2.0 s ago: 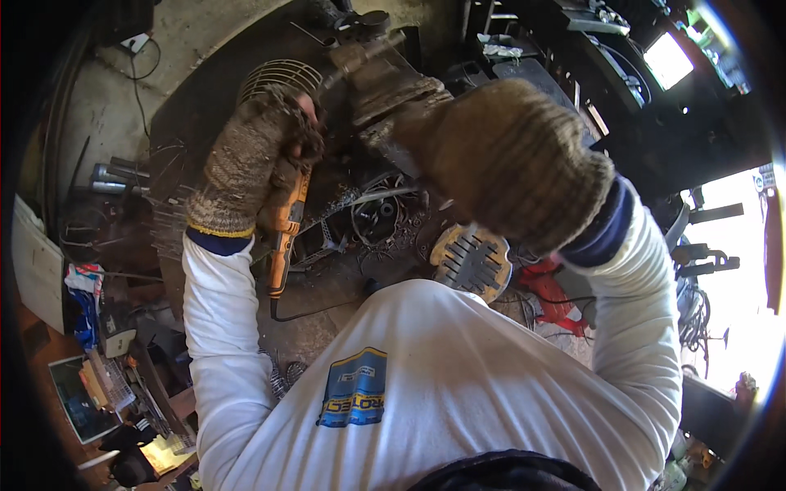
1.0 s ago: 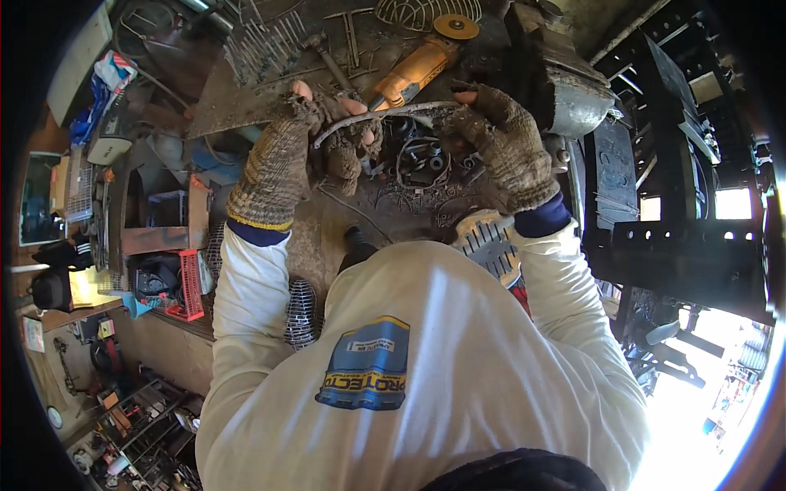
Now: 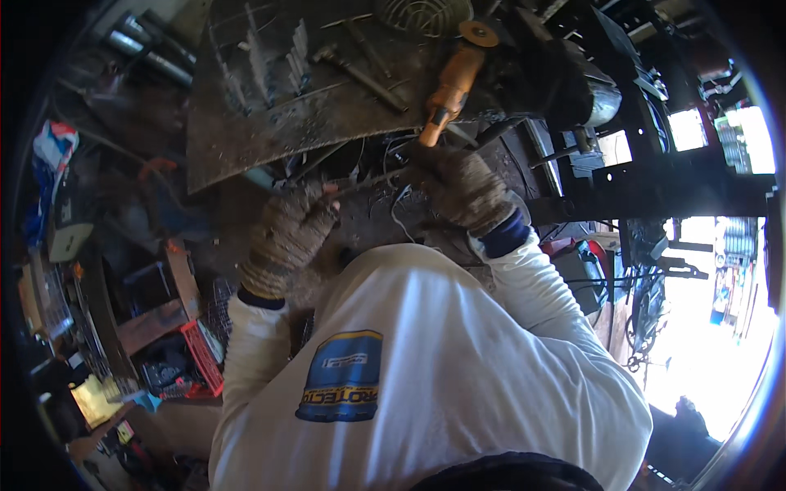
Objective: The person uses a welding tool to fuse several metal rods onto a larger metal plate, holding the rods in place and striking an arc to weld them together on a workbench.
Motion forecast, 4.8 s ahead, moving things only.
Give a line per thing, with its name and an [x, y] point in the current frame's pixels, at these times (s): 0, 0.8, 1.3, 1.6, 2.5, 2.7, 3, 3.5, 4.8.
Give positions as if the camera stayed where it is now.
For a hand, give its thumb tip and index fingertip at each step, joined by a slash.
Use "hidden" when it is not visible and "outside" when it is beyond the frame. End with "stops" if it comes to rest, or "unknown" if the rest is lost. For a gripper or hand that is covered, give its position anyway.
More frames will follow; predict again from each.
curved metal rod: [371, 182] [444, 144] [553, 64] [557, 72] [575, 80] [572, 80] [572, 79] [584, 80] [578, 82]
steel vise handle: [559, 155] [559, 155] [535, 152] [522, 159] [634, 126] [601, 113] [546, 153] [532, 157] [532, 171]
left hand: [333, 207]/[331, 190] [397, 169]/[389, 168] [507, 55]/[502, 54] [524, 62]/[512, 61] [545, 87]/[541, 81] [547, 82]/[536, 75] [549, 80]/[537, 75] [573, 89]/[557, 100] [563, 84]/[554, 90]
right hand: [415, 176]/[412, 152] [516, 165]/[538, 143] [520, 155]/[527, 150] [508, 154]/[509, 148] [631, 153]/[626, 109] [612, 140]/[623, 117] [572, 154]/[571, 134] [544, 150]/[556, 124] [554, 139]/[545, 128]

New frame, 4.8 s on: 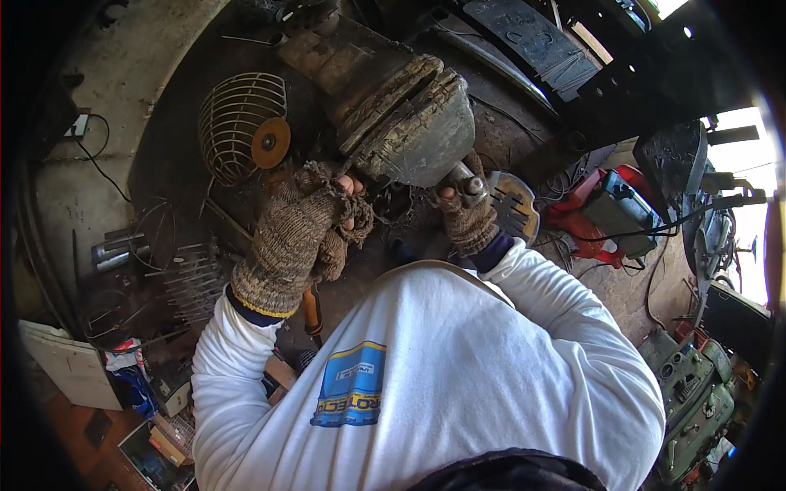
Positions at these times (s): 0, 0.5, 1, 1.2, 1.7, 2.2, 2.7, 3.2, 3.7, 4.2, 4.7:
curved metal rod: [382, 122] [381, 123] [348, 153] [348, 147] [257, 185] [297, 339] [271, 382] [249, 336] [231, 314] [234, 304] [226, 317]
steel vise handle: [472, 190] [470, 193] [465, 177] [470, 160] [443, 189] [502, 122] [502, 122] [502, 122] hidden hidden hidden
left hand: [344, 181]/[351, 184] [339, 187]/[345, 186] [311, 175]/[347, 181] [306, 168]/[342, 173] [197, 255]/[256, 229] [250, 375]/[292, 337] [280, 408]/[279, 392] [291, 369]/[270, 364] [230, 371]/[219, 365] [212, 346]/[204, 337] [216, 343]/[209, 332]
right hand: [440, 186]/[437, 155] [446, 173]/[437, 145] [441, 186]/[438, 156] [484, 162]/[474, 144] [486, 196]/[458, 138] [322, 302]/[312, 280] [269, 359]/[252, 346] [272, 371]/[275, 359] [257, 338]/[257, 329] [251, 327]/[255, 322] [234, 329]/[230, 308]

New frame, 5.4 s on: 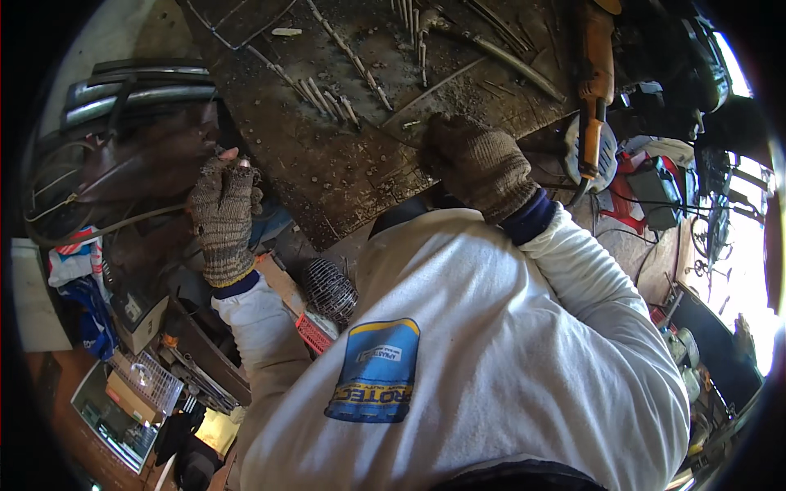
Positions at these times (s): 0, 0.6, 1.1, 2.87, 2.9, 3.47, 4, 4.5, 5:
curved metal rod: [393, 136] [348, 106] [330, 102] [319, 108] [322, 106] [325, 108] [327, 105] [326, 105] [332, 103]
left hand: [242, 166]/[235, 152] [264, 72]/[283, 53] [280, 70]/[299, 57] [280, 69]/[289, 49] [282, 70]/[290, 50] [284, 70]/[293, 50] [287, 70]/[294, 50] [284, 67]/[290, 52] [284, 62]/[293, 49]
right hand: [430, 157]/[428, 133] [414, 135]/[408, 121] [393, 133]/[384, 127] [400, 125]/[400, 121] [397, 130]/[398, 124] [379, 144]/[393, 116] [394, 142]/[393, 121] [424, 139]/[426, 118] [452, 145]/[458, 125]

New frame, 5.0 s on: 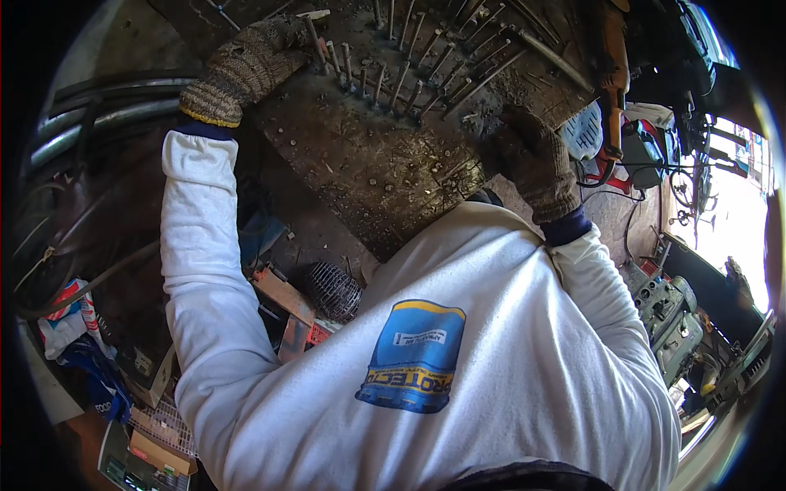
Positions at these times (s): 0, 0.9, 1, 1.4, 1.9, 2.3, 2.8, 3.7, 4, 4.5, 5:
curved metal rod: [360, 95] [359, 91] [358, 91] [357, 102] [343, 116] stops
left hand: [300, 50]/[307, 35] [306, 50]/[320, 23] [304, 52]/[316, 29] [296, 55]/[299, 45] [277, 72]/[294, 64] [279, 70]/[295, 60] [284, 70]/[294, 66] [284, 69]/[302, 65] [282, 75]/[302, 66] stops
right hand: [501, 135]/[499, 115] [499, 127]/[487, 117] [495, 130]/[485, 118] [504, 140]/[495, 118] [503, 128]/[469, 112] [466, 157]/[440, 127] [455, 165]/[431, 132] [459, 159]/[431, 137] [458, 163]/[430, 139] [461, 155]/[430, 129] [462, 158]/[430, 137]

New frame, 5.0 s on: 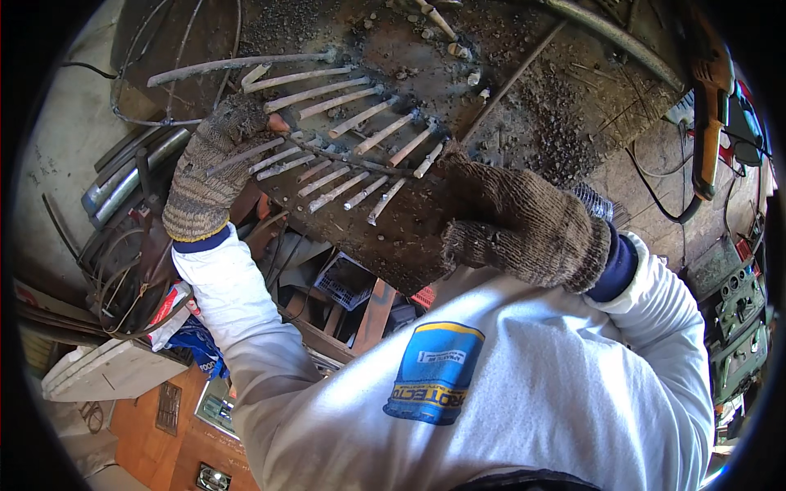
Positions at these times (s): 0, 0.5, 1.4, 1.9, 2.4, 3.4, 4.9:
curved metal rod: [343, 157] [342, 158] [359, 131] [363, 112] [352, 119] [500, 169] hidden
left hand: [266, 136]/[279, 124] [264, 133]/[276, 123] [277, 115]/[285, 96] [276, 99]/[283, 78] [268, 110]/[277, 88] [190, 348]/[159, 284] unknown
right hand: [452, 241]/[430, 191] [453, 242]/[432, 187] [566, 193]/[555, 131] [570, 182]/[561, 130] [569, 178]/[558, 133] [697, 296]/[685, 212] unknown

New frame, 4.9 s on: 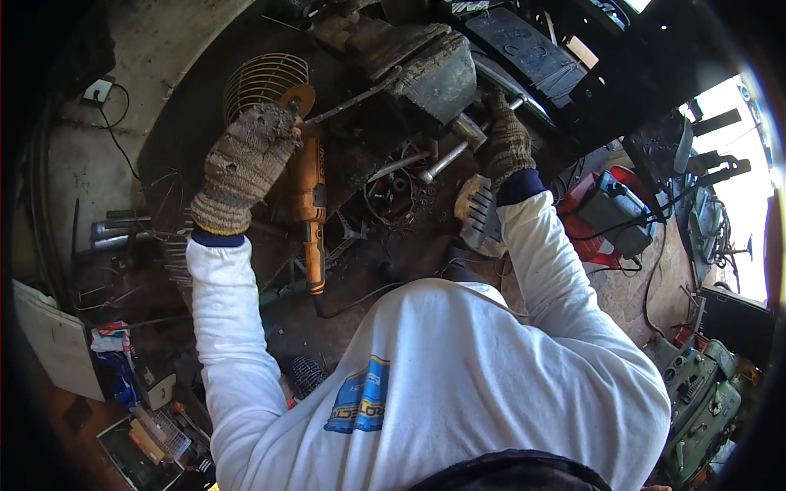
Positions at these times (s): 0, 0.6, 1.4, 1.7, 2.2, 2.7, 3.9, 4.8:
curved metal rod: [359, 98] [364, 84] [389, 139] [370, 144] [369, 89] [373, 80] [376, 82] [381, 76]
steel vise handle: [462, 147] hidden hidden hidden [479, 115] [468, 143] [483, 117] [474, 131]
left hand: [289, 133]/[294, 117] [289, 108]/[293, 92] [314, 152]/[321, 133] [319, 169]/[320, 146] [323, 146]/[322, 142] [337, 140]/[336, 138] [344, 152]/[342, 132] [353, 134]/[352, 126]
right hand: [494, 89]/[478, 98] [461, 100]/[453, 90] [461, 137]/[448, 100] [426, 156]/[416, 116] [475, 114]/[503, 68] [462, 161]/[459, 142] [480, 72]/[465, 52] [433, 187]/[431, 178]

